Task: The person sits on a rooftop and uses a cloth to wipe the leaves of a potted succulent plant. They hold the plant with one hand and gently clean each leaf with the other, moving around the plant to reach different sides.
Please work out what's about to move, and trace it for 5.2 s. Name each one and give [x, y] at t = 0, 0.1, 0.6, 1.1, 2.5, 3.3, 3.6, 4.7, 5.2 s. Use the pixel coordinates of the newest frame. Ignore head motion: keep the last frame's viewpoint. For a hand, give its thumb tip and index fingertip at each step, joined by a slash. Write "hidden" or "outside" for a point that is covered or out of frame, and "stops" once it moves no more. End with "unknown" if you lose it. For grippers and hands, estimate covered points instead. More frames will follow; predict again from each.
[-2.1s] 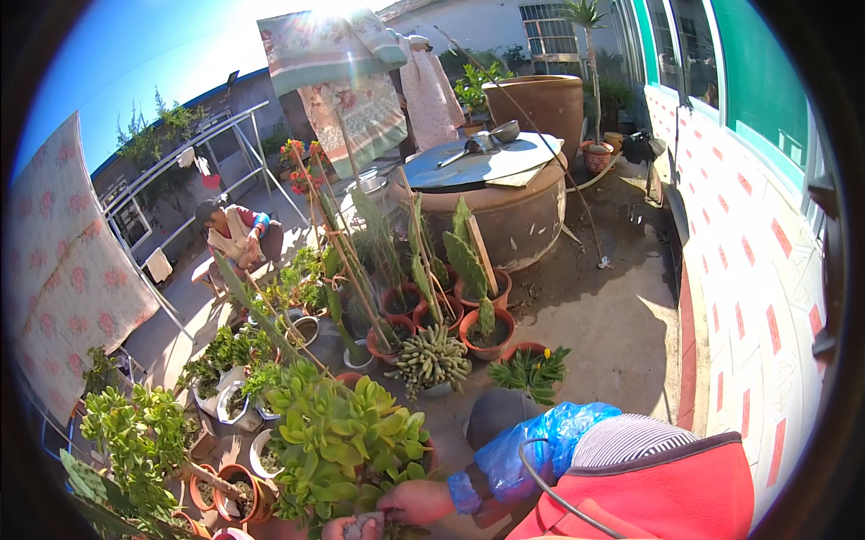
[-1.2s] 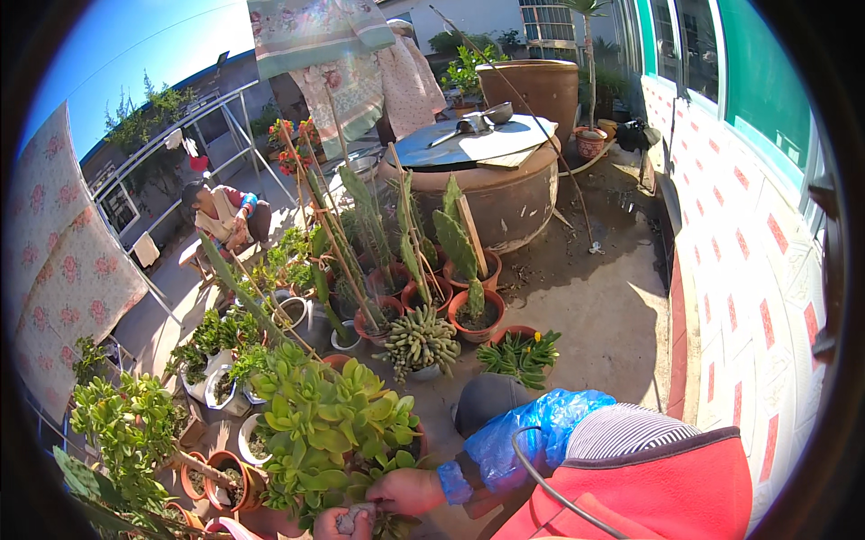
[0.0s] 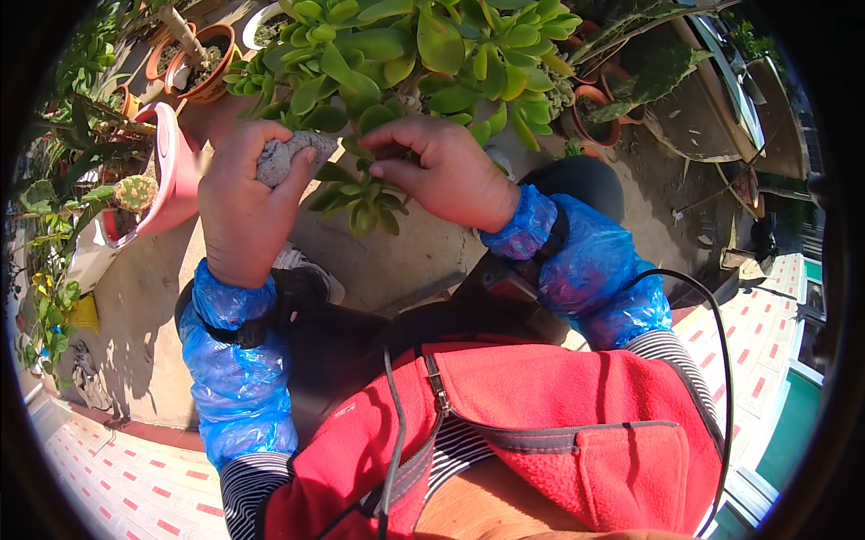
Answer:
grey cloth: [289, 157] [286, 153] [275, 162] [316, 202] [354, 203] [294, 161] [317, 168] [366, 144] [368, 147]
left hand: [304, 153]/[285, 135] [299, 149]/[278, 133] [293, 154]/[269, 141] [325, 205]/[313, 182] [352, 192]/[349, 179] [300, 164]/[287, 140] [325, 174]/[312, 151] [377, 150]/[365, 126] [376, 151]/[368, 126]
right hand: [378, 173]/[368, 144] [370, 184]/[366, 148] [368, 147]/[346, 117] [385, 187]/[352, 156] [377, 174]/[338, 162] [386, 183]/[358, 171] [411, 199]/[376, 188] [426, 219]/[390, 205] [424, 227]/[384, 212]

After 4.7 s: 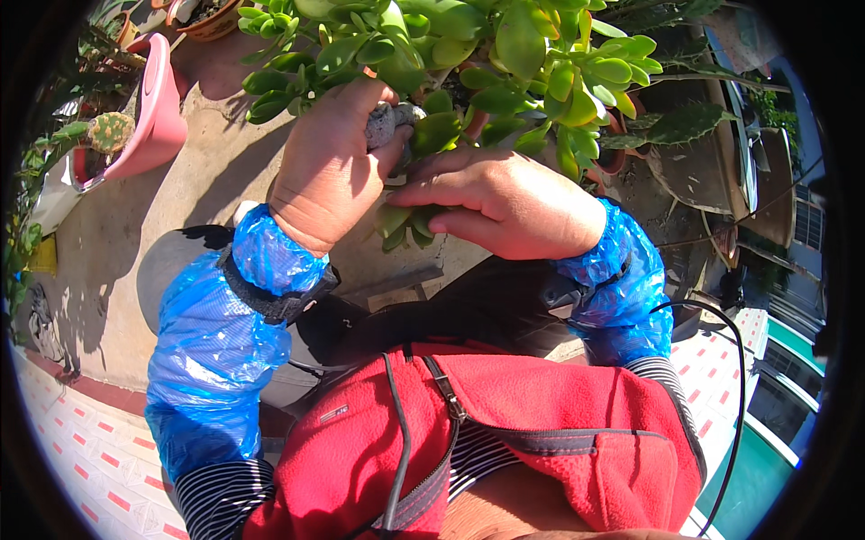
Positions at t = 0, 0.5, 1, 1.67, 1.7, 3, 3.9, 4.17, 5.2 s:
grey cloth: [387, 124] [386, 128] [391, 113] [355, 132] [348, 130] [115, 110] [199, 73] [247, 55] [328, 53]
left hand: [398, 134]/[391, 104] [394, 134]/[391, 104] [399, 123]/[390, 90] [374, 130]/[373, 98] [368, 129]/[366, 94] [115, 124]/[92, 102] [195, 73]/[187, 55] [233, 78]/[205, 43] [311, 73]/[349, 6]
right hand: [440, 226]/[402, 202] [434, 233]/[393, 209] [423, 230]/[391, 200] [412, 110]/[423, 41] [410, 110]/[423, 40] [359, 87]/[367, 57] [376, 73]/[372, 50] [376, 53]/[364, 50] [363, 79]/[356, 45]

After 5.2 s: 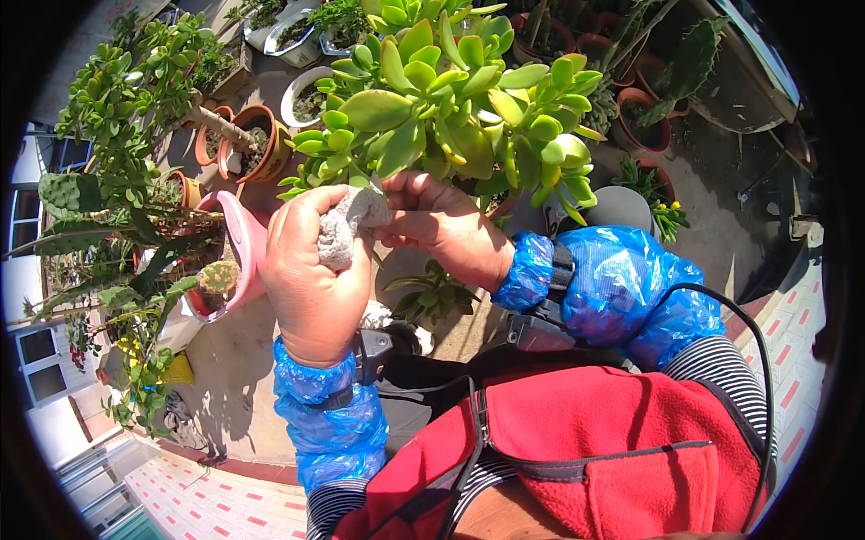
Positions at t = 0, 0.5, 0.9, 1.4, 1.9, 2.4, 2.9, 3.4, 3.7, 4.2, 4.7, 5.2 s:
grey cloth: [347, 224] [346, 204] [371, 213] [369, 216] [376, 236] [369, 277] [271, 245] [310, 242] [379, 260] [370, 227] [376, 205] [404, 218]
left hand: [346, 237]/[339, 190] [348, 210]/[342, 172] [354, 231]/[365, 184] [356, 232]/[361, 189] [363, 254]/[377, 203] [360, 295]/[375, 243] [270, 250]/[235, 216] [318, 251]/[300, 212] [375, 276]/[379, 232] [385, 228]/[364, 203] [384, 209]/[362, 185] [400, 230]/[396, 192]
right hand: [384, 222]/[370, 191] [383, 222]/[371, 193] [381, 222]/[368, 200] [381, 227]/[372, 207] [384, 225]/[367, 190] [395, 229]/[374, 187] [400, 241]/[378, 206] [410, 221]/[385, 165] [431, 205]/[405, 164] [421, 212]/[405, 167] [414, 193]/[396, 179] [412, 203]/[389, 188]

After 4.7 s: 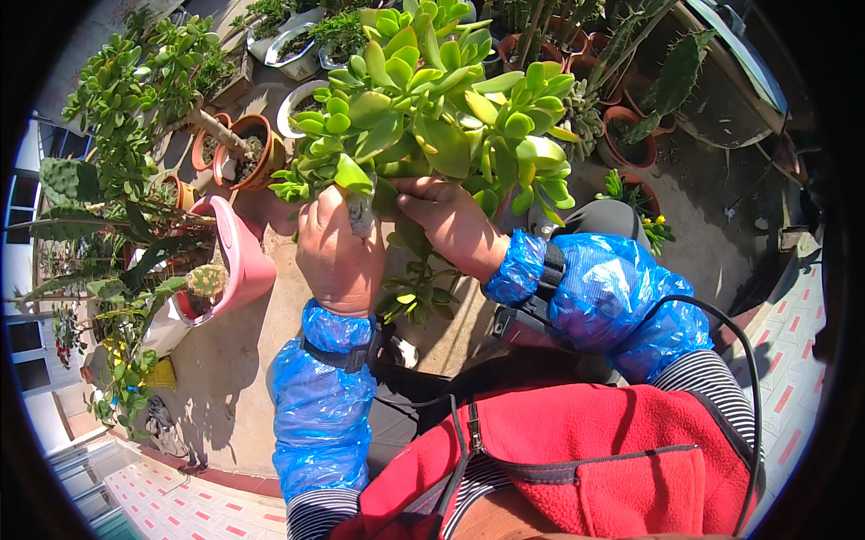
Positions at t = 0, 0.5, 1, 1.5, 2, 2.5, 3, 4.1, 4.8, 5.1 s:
grey cloth: [359, 211] [387, 224] [367, 220] [395, 229] [385, 216] [388, 226] [411, 237] [427, 227] [428, 244] [426, 249]
left hand: [367, 216]/[347, 191] [382, 237]/[380, 198] [371, 227]/[363, 205] [390, 243]/[393, 202] [377, 250]/[374, 190] [378, 245]/[383, 191] [406, 256]/[410, 201] [420, 251]/[413, 202] [420, 271]/[416, 209] [421, 278]/[413, 221]
right hand: [397, 201]/[381, 188] [395, 211]/[374, 196] [393, 214]/[374, 203] [397, 227]/[383, 219] [397, 213]/[378, 206] [399, 225]/[379, 211] [415, 221]/[394, 214] [424, 228]/[405, 221] [431, 256]/[411, 244] [434, 254]/[417, 247]

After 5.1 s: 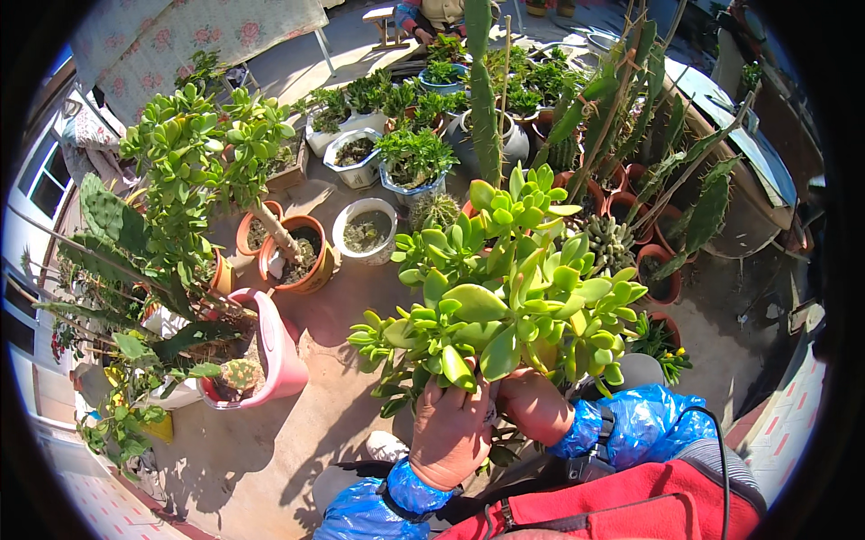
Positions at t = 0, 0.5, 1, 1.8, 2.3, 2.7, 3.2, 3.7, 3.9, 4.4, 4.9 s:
grey cloth: [491, 401] [491, 400] [487, 409] [389, 349] [393, 345] [395, 344] [391, 353] [394, 354] [395, 353] [395, 344] [430, 469]
left hand: [482, 424]/[483, 376] [479, 415]/[485, 368] [477, 426]/[487, 383] [362, 327]/[397, 258] [362, 323]/[395, 258] [363, 323]/[392, 259] [360, 331]/[394, 259] [359, 332]/[392, 258] [362, 330]/[391, 258] [361, 327]/[386, 256] [422, 495]/[447, 429]
right hand: [493, 403]/[478, 396] [485, 400]/[471, 392] [486, 390]/[470, 381] [479, 381]/[459, 364] [477, 383]/[458, 364] [476, 384]/[458, 363] [472, 383]/[457, 372] stops

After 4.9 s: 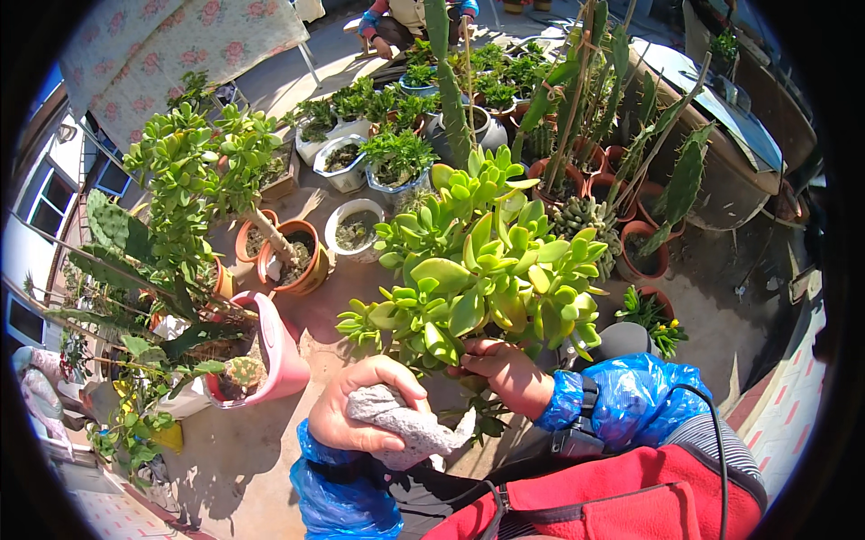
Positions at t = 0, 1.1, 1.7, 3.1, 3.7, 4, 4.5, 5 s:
grey cloth: [406, 427] hidden hidden hidden hidden hidden [465, 403] hidden
left hand: [399, 454]/[420, 387] [458, 383]/[464, 352] [457, 381]/[463, 345] [450, 384]/[457, 339] [456, 380]/[457, 331] [464, 384]/[470, 339] [462, 408]/[462, 376] [307, 249]/[319, 178]

